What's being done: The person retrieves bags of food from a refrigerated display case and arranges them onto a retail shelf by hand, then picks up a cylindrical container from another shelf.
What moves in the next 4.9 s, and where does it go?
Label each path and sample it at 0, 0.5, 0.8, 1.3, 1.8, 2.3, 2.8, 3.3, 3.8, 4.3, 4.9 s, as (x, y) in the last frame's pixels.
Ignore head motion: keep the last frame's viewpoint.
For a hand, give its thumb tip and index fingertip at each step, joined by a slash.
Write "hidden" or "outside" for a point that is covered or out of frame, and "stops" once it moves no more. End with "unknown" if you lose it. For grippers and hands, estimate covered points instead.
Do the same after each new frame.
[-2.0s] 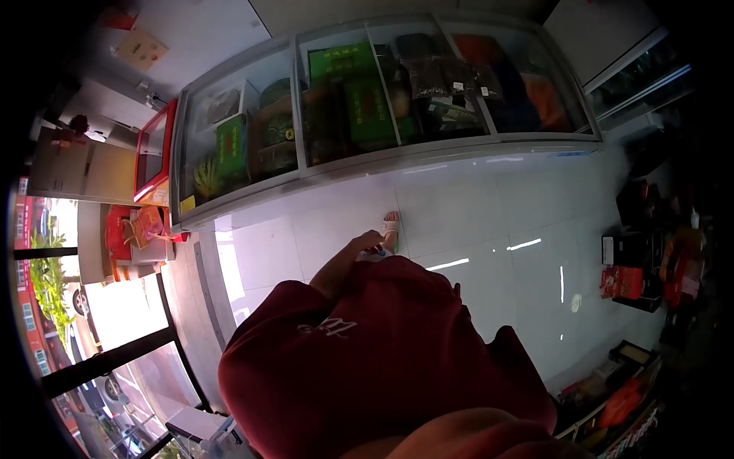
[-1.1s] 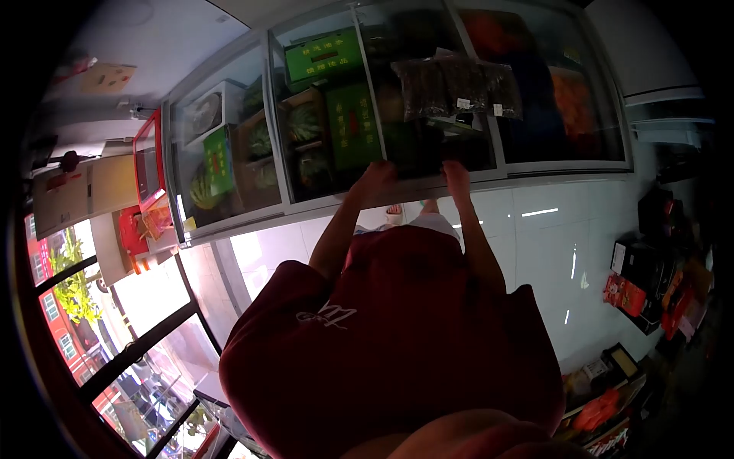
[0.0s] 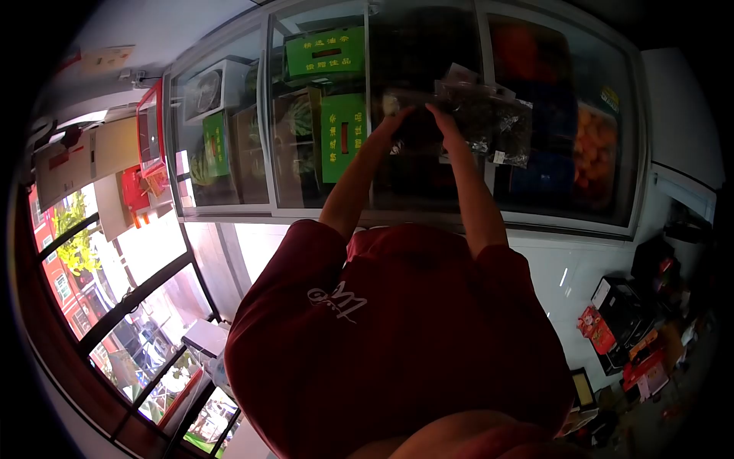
clear zip bag of dark seeds: (415, 122) (399, 144) (391, 160) (373, 186) (394, 233) (414, 319) (422, 403) (431, 422) (451, 402) (423, 440) (393, 454)
left hand: (415, 108)/(412, 117) (388, 129)/(403, 132) (378, 146)/(390, 145) (365, 174)/(374, 170) (395, 222)/(399, 217) (422, 315)/(425, 311) (424, 400)/(435, 396) (429, 426)/(447, 417) (457, 402)/(459, 399) (431, 438)/(429, 434) (402, 457)/(399, 453)
right hand: (425, 104)/(428, 114) (402, 123)/(410, 120) (392, 140)/(406, 134) (379, 174)/(388, 162) (408, 230)/(415, 226) (428, 328)/(430, 318) (417, 407)/(427, 405) (434, 423)/(444, 422) (452, 399)/(458, 395) (423, 445)/(428, 445) (392, 458)/(392, 458)

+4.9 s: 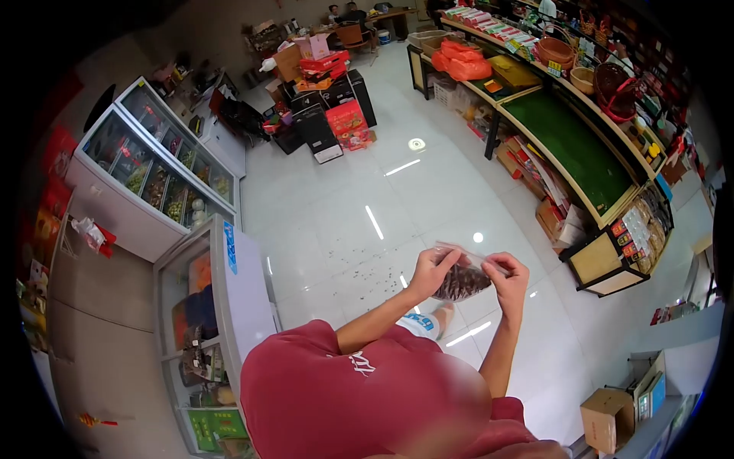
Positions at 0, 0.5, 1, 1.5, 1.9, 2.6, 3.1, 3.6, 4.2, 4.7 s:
clear zip bag of dark seeds: (461, 277) (554, 209) (583, 189) (653, 218) (676, 236) (691, 229) (702, 239) (710, 244) (711, 225) (707, 211)
left hand: (456, 250)/(463, 259) (553, 193)/(556, 196) (585, 182)/(584, 186) (652, 202)/(652, 206) (677, 222)/(675, 226) (692, 226)/(691, 230) (701, 235)/(700, 236) (709, 237)/(708, 238) (709, 217)/(708, 219) (705, 202)/(704, 204)
right hand: (490, 260)/(492, 259) (567, 194)/(570, 194) (599, 183)/(601, 183) (664, 222)/(665, 221) (683, 242)/(684, 241) (696, 229)/(697, 228) (705, 238)/(705, 238) (713, 244)/(713, 244) (713, 228)/(714, 228) (708, 213)/(710, 214)

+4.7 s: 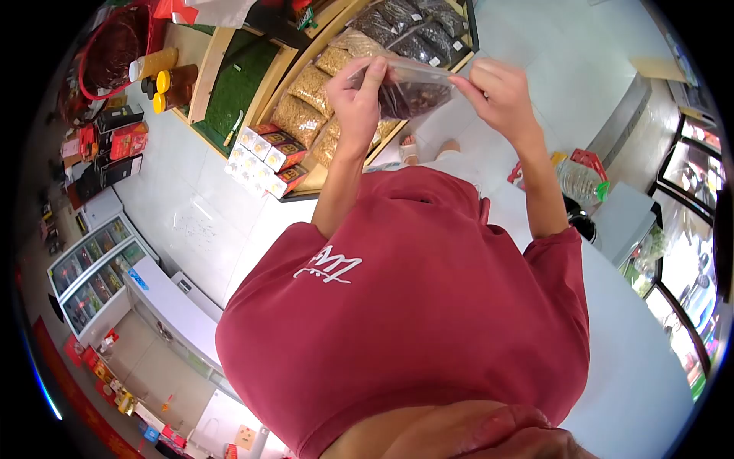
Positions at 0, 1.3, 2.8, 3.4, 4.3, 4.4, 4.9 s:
clear zip bag of dark seeds: (411, 90) (429, 15) (393, 18) (388, 26) (381, 32) stops
left hand: (382, 60)/(390, 64) (408, 11)/(414, 13) (382, 23)/(380, 22) (386, 35)/(382, 35) stops
right hand: (457, 81)/(479, 84) (449, 18)/(427, 7) (406, 13)/(405, 12) (392, 21)/(389, 17) (389, 30)/(388, 25) stops

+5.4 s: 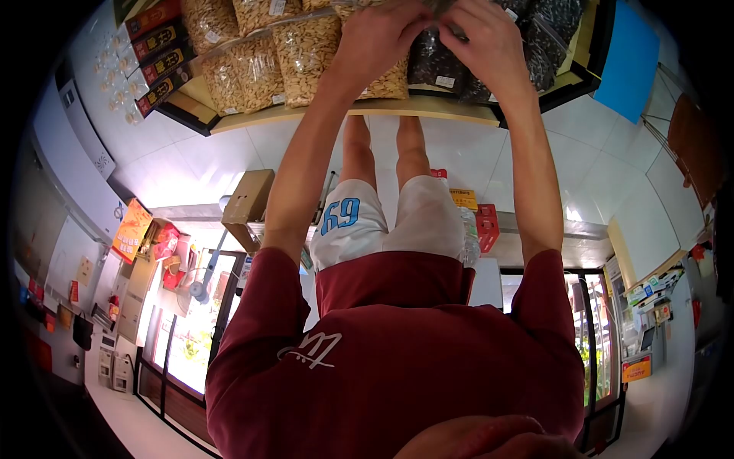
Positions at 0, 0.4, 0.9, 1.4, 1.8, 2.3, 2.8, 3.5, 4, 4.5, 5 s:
clear zip bag of dark seeds: (436, 9) (442, 11) (447, 15) (449, 15) (452, 15) (456, 14) (459, 14) (463, 15) (466, 17) (471, 18) (474, 18)
right hand: (446, 29)/(459, 26) (456, 29)/(469, 28) (465, 34)/(474, 31) (471, 35)/(479, 32) (478, 33)/(485, 32) (487, 34)/(495, 33) (493, 34)/(500, 33) (504, 38)/(512, 37) (511, 42)/(518, 40) (519, 45)/(527, 44) (526, 44)/(536, 45)

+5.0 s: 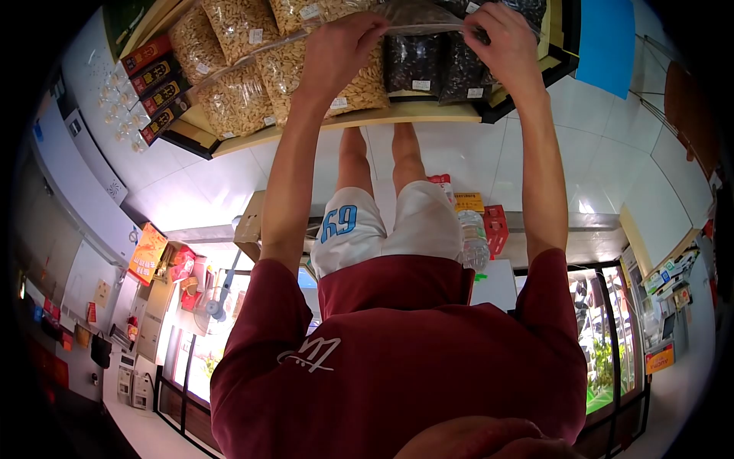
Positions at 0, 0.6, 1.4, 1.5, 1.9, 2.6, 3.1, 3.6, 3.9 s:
clear zip bag of dark seeds: (422, 17) (420, 18) (421, 18) (425, 18) (432, 21) (415, 8) outside stops
left hand: (384, 30)/(382, 23) (386, 27)/(382, 22) (397, 24)/(396, 21) (393, 24)/(391, 21) (400, 28)/(399, 21) outside outside (340, 169)/(346, 170) (298, 197)/(306, 190)
right hand: (472, 30)/(481, 29) (473, 30)/(482, 24) (453, 23)/(453, 16) (469, 25)/(472, 20) (482, 27)/(490, 26) (426, 21)/(425, 2) outside (407, 139)/(406, 120) (452, 167)/(460, 163)

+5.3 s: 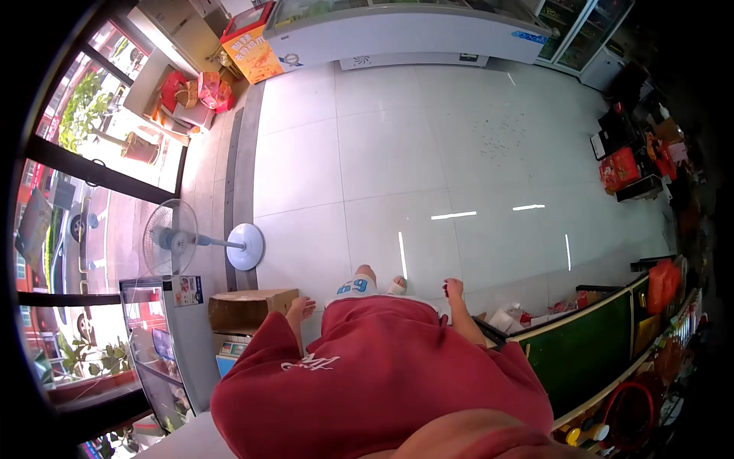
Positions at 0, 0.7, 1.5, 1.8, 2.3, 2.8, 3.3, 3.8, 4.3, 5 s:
left hand: (306, 301)/(311, 301) (387, 111)/(388, 114) (397, 51)/(398, 55) (405, 43)/(407, 47) (442, 2)/(445, 6) outside outside outside outside outside/(410, 1)
right hand: (445, 279)/(442, 281) (465, 146)/(464, 151) (475, 86)/(475, 88) (468, 54)/(467, 57) (475, 11)/(473, 14) outside outside outside outside outside

